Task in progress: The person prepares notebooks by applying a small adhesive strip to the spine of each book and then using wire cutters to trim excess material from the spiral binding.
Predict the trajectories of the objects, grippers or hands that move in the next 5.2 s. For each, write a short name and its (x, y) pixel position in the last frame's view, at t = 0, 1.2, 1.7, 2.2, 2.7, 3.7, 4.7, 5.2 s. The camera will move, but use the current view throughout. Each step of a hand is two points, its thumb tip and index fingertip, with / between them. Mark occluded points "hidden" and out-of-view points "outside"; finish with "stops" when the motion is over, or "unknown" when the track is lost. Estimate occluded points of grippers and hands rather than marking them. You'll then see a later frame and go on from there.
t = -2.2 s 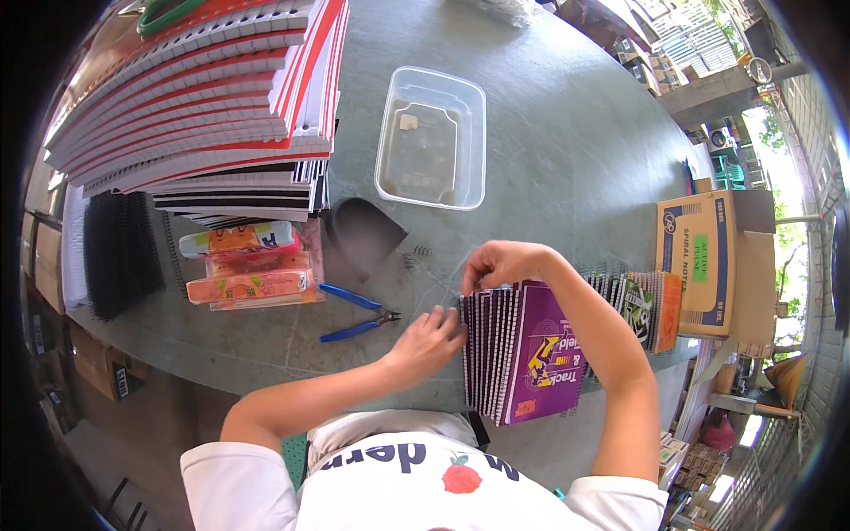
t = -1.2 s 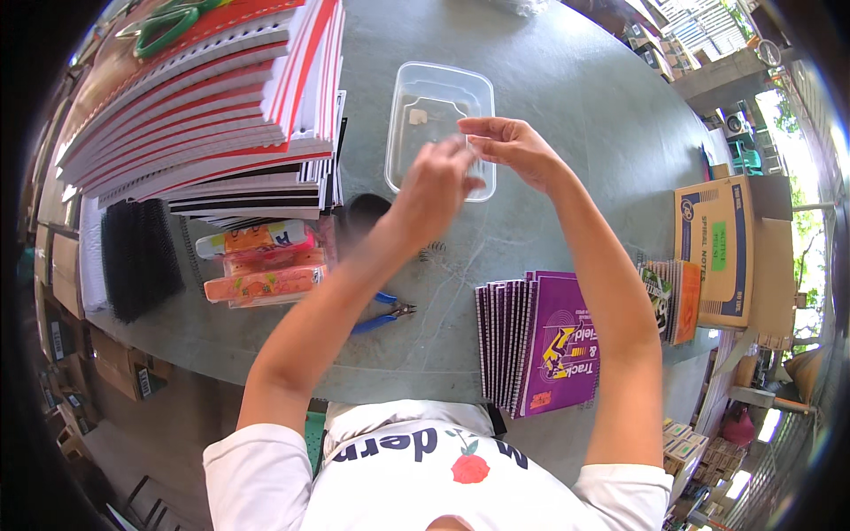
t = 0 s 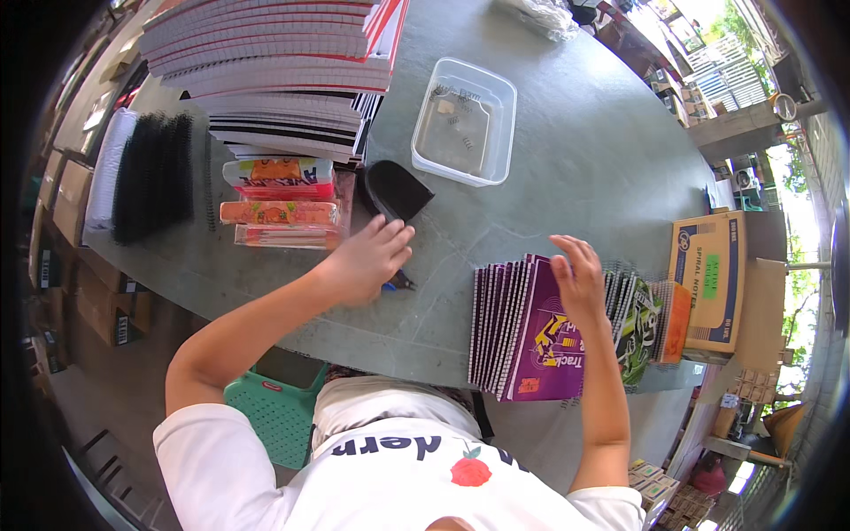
blue-handled wire cutters: (396, 280) (446, 301) (442, 300) (449, 297) (455, 296) (466, 276) (460, 298) (458, 302)
left hand: (371, 275)/(405, 240) (447, 284)/(446, 306) (452, 284)/(447, 298) (455, 279)/(448, 300) (456, 279)/(459, 298) (469, 287)/(458, 289) (468, 280)/(468, 297) (466, 284)/(464, 296)
right hand: (545, 259)/(550, 241) (536, 264)/(544, 255) stops

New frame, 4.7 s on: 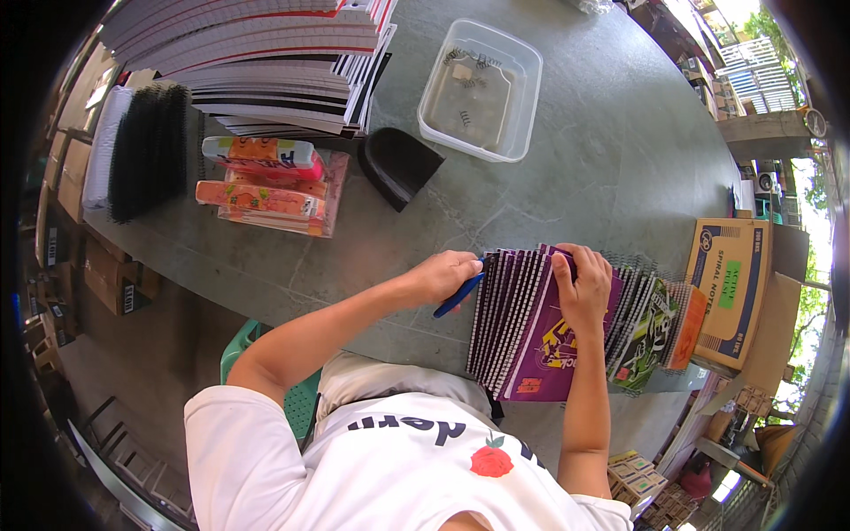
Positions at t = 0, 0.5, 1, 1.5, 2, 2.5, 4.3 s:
blue-handled wire cutters: (466, 283) (463, 287) (471, 290) (477, 281) (491, 259) (497, 264) (515, 268)
left hand: (475, 264)/(474, 282) (473, 268)/(470, 280) (480, 268)/(476, 291) (485, 262)/(484, 285) (491, 262)/(478, 265) (496, 270)/(486, 254) (511, 283)/(502, 279)

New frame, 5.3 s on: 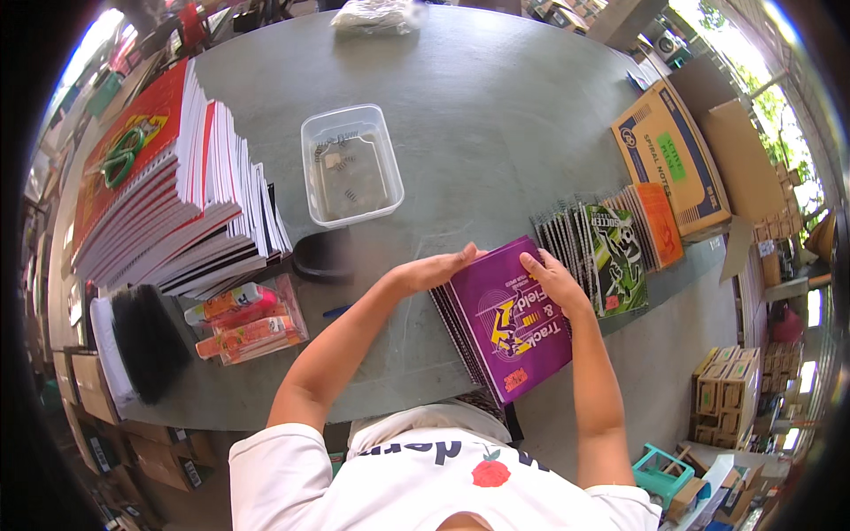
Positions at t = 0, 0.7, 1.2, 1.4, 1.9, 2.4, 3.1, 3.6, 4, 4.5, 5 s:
blue-handled wire cutters: (337, 312) (337, 312) (337, 312) (337, 312) (337, 312) (337, 312) (303, 349) (367, 305) (326, 285) (330, 275) (327, 274)
stack of purple spiral notebooks: (507, 321) (508, 322) (486, 291) (479, 274) (501, 262) (503, 267) (495, 272) stops
left hand: (475, 244)/(489, 258) (530, 220)/(527, 255) (451, 225)/(454, 253) (429, 236)/(455, 253) (467, 296)/(435, 281) (429, 234)/(409, 228) (397, 330)/(376, 293) (469, 285)/(471, 292) (416, 283)/(408, 277) (399, 283)/(391, 266) (404, 286)/(394, 259)
right hand: (524, 252)/(535, 254) (472, 405)/(453, 392) (557, 340)/(511, 330) (556, 304)/(507, 293) (540, 234)/(520, 245) (519, 202)/(506, 219) (432, 244)/(436, 207) (433, 241)/(446, 231) (413, 232)/(434, 236) (408, 240)/(421, 238) (375, 169)/(388, 177)

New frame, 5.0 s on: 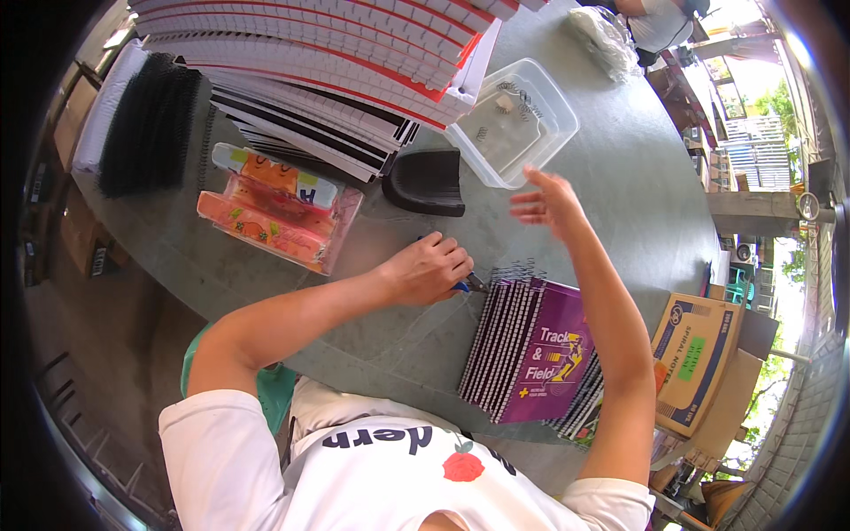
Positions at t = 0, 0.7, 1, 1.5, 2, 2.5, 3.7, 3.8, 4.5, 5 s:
blue-handled wire cutters: (464, 281) (454, 315) (102, 229) hidden (532, 285) (467, 281) (479, 279) (478, 279) (485, 281) (486, 282)
clear plastic container: (514, 123) (492, 143) (485, 148) stops
black plastic scoop: (425, 183) (434, 268) (141, 181) hidden hidden hidden hidden hidden hidden hidden
left hand: (451, 292)/(465, 264) (418, 324)/(438, 291) (137, 232)/(122, 201) unknown
right hand: (520, 174)/(516, 186) (546, 179)/(539, 153) (526, 191)/(519, 181) (552, 190)/(543, 195) (518, 234)/(528, 250) (493, 296)/(503, 270) (497, 273)/(494, 271) stops

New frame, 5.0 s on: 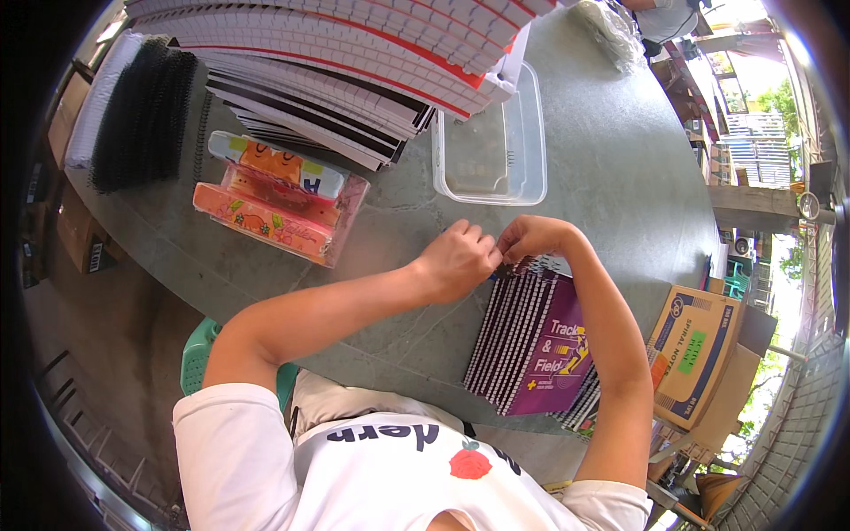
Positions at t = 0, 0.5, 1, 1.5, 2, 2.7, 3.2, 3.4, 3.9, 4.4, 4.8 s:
blue-handled wire cutters: (493, 272) (500, 258) (500, 268) (508, 264) (508, 267) (509, 272) (511, 265) (518, 262) (511, 278) (519, 264) (517, 271)
bunch of black spiral wire clippings: (518, 260) (523, 255) (525, 258) (528, 256) (530, 254) (530, 258) (531, 254) (533, 255) (536, 261) (539, 258) hidden
left hand: (470, 270)/(477, 260) (484, 258)/(498, 241) (481, 262)/(494, 246) (493, 259)/(509, 242) (479, 272)/(500, 247) (483, 271)/(493, 260) (493, 260)/(511, 242) (488, 264)/(502, 250) (483, 279)/(507, 256) (493, 269)/(519, 242) (496, 280)/(510, 260)
right hand: (506, 263)/(496, 261) (510, 240)/(505, 251) (509, 221)/(507, 258) (514, 220)/(507, 257) (517, 231)/(513, 256) (520, 235)/(514, 260) (517, 230)/(508, 249) (516, 220)/(506, 257) (519, 244)/(518, 266) (520, 241)/(512, 252) (526, 260)/(515, 263)

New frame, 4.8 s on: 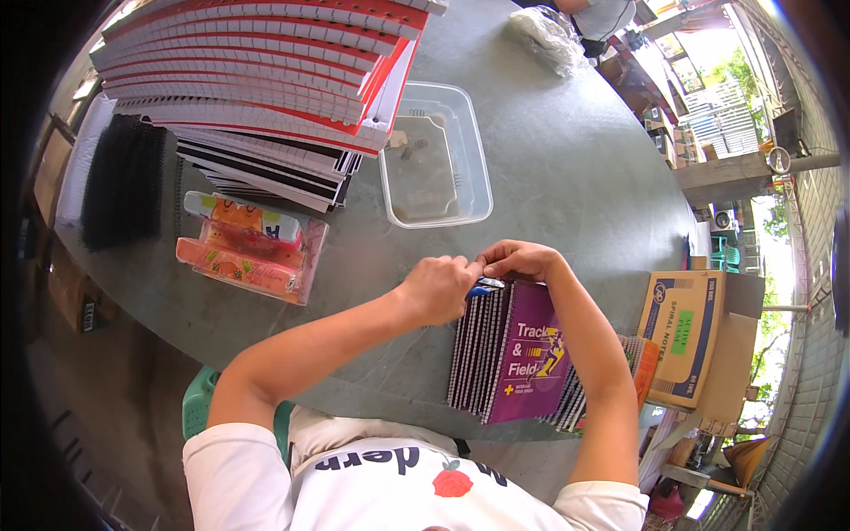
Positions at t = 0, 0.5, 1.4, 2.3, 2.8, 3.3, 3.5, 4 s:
blue-handled wire cutters: (478, 285) (444, 322) (428, 300) (391, 308) (415, 311) (431, 319) (403, 320) (434, 318)
left hand: (459, 297)/(469, 276) (422, 325)/(437, 310) (417, 305)/(420, 285) (391, 310)/(391, 292) (423, 299)/(418, 302) (439, 293)/(442, 312) (440, 315)/(428, 303) (439, 296)/(441, 316)
right hand: (485, 273)/(475, 278) (484, 281)/(474, 278) (479, 282)/(481, 274) (448, 298)/(445, 293) (471, 203)/(473, 157) (507, 281)/(511, 277) stops

